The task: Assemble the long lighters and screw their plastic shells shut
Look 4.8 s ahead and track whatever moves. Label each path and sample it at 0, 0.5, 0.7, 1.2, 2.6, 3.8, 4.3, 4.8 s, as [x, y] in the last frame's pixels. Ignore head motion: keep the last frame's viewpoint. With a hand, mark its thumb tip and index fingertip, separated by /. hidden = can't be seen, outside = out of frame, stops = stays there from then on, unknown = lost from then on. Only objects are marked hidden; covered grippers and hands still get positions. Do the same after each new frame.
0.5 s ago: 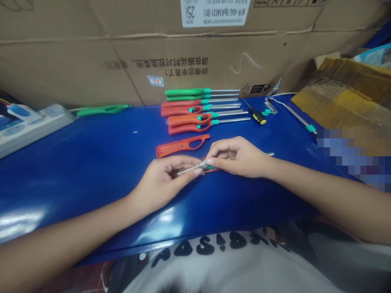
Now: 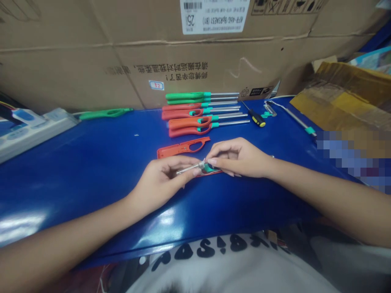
left hand: [202, 172]/[202, 165] [203, 171]/[204, 165] [203, 173]/[205, 166] [202, 171]/[203, 164] [201, 172]/[203, 165] [201, 172]/[204, 167] [200, 171]/[203, 167] [190, 175]/[195, 167]

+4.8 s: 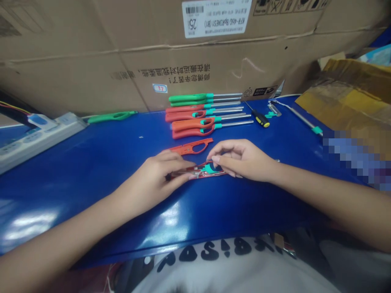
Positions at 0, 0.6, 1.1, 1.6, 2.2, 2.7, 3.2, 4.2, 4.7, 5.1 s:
left hand: [194, 176]/[199, 168] [194, 177]/[194, 175] [195, 176]/[197, 174] [199, 176]/[202, 177] [201, 172]/[203, 184] [202, 173]/[204, 182] [202, 176]/[204, 168] [202, 176]/[206, 171] [201, 179]/[209, 170] [201, 180]/[207, 171]
right hand: [211, 162]/[209, 160] [211, 163]/[209, 162] [208, 175]/[206, 168] [207, 179]/[205, 174] [209, 179]/[208, 178] [209, 176]/[208, 179] [211, 178]/[209, 173] [210, 178]/[212, 170] stops

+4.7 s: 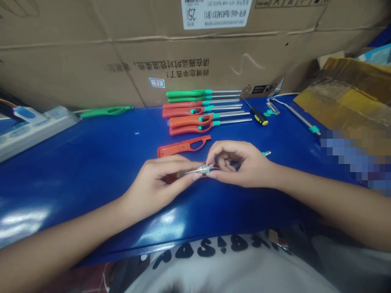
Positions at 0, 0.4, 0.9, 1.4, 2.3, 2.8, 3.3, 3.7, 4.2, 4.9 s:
left hand: [199, 176]/[206, 167] [198, 178]/[205, 169] [199, 177]/[206, 168] [198, 176]/[206, 173] [199, 173]/[202, 180] [199, 171]/[201, 180] [197, 162]/[203, 170] [197, 165]/[202, 160] [197, 168]/[203, 167] [197, 170]/[204, 169]
right hand: [209, 176]/[211, 166] [209, 176]/[210, 167] [210, 175]/[211, 167] [210, 173]/[211, 170] [210, 169]/[211, 172] [213, 168]/[211, 171] [215, 176]/[211, 178] [210, 168]/[208, 168] [209, 170]/[209, 170] [211, 172]/[209, 173]

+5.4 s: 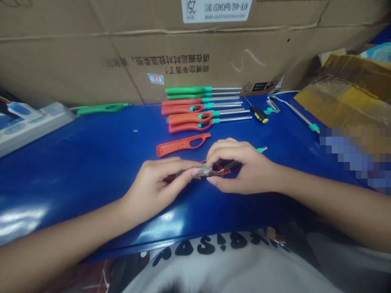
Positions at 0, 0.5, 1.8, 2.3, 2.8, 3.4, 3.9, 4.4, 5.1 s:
red long lighter body with mechanism and metal nozzle: [205, 171] [203, 169] [203, 166] [201, 170] [202, 169] [202, 167] [203, 166] [203, 161] [202, 163]
left hand: [198, 174]/[205, 170] [194, 166]/[201, 164] [197, 159]/[199, 162] [190, 169]/[193, 172] [189, 173]/[192, 170] [188, 175]/[194, 172] [188, 175]/[189, 173] [187, 170]/[192, 166] [187, 169]/[189, 163]
right hand: [210, 180]/[212, 175] [211, 164]/[215, 170] [206, 157]/[209, 164] [226, 156]/[225, 159] [238, 167]/[238, 173] [242, 164]/[244, 176] [228, 161]/[238, 164] [225, 165]/[207, 150] [214, 165]/[199, 156]

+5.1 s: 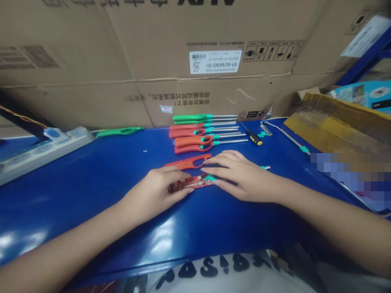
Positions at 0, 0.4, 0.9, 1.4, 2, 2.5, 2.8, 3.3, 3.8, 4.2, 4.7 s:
red plastic shell cover half: [187, 163] [185, 164] [189, 158] [202, 172] [201, 178] [201, 177] [201, 178] [201, 178] [200, 179] [200, 182] [201, 178]
left hand: [192, 187]/[193, 181] [171, 174]/[180, 163] [175, 167]/[181, 163] [191, 175]/[195, 168] [192, 188]/[193, 176] [191, 187]/[194, 175] [192, 188]/[193, 176] [189, 188]/[194, 178] [184, 189]/[189, 181] [185, 191]/[191, 181] [191, 186]/[191, 177]
right hand: [216, 183]/[202, 174] [231, 172]/[230, 173] [228, 179]/[234, 176] [219, 176]/[212, 159] [213, 183]/[209, 171] stops

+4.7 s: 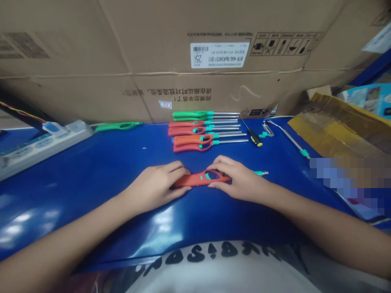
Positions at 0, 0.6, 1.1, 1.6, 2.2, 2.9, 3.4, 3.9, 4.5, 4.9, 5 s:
red plastic shell cover half: [199, 178] [196, 176] [195, 176] [198, 173] [199, 173] [195, 172] [194, 174] [183, 161] stops
left hand: [189, 186]/[189, 177] [186, 184]/[186, 177] [186, 184]/[186, 175] [188, 181]/[188, 173] [189, 183]/[191, 172] [189, 184]/[190, 174] [189, 183]/[191, 172] [180, 168]/[180, 160] [191, 186]/[201, 175] [190, 186]/[203, 174] [188, 186]/[204, 177]
right hand: [211, 184]/[206, 174] [225, 178]/[222, 174] [221, 176]/[224, 180] [220, 176]/[224, 173] [219, 179]/[225, 174] [217, 172]/[218, 169] [214, 177]/[211, 173] [228, 173]/[225, 169] [229, 175]/[231, 180] stops

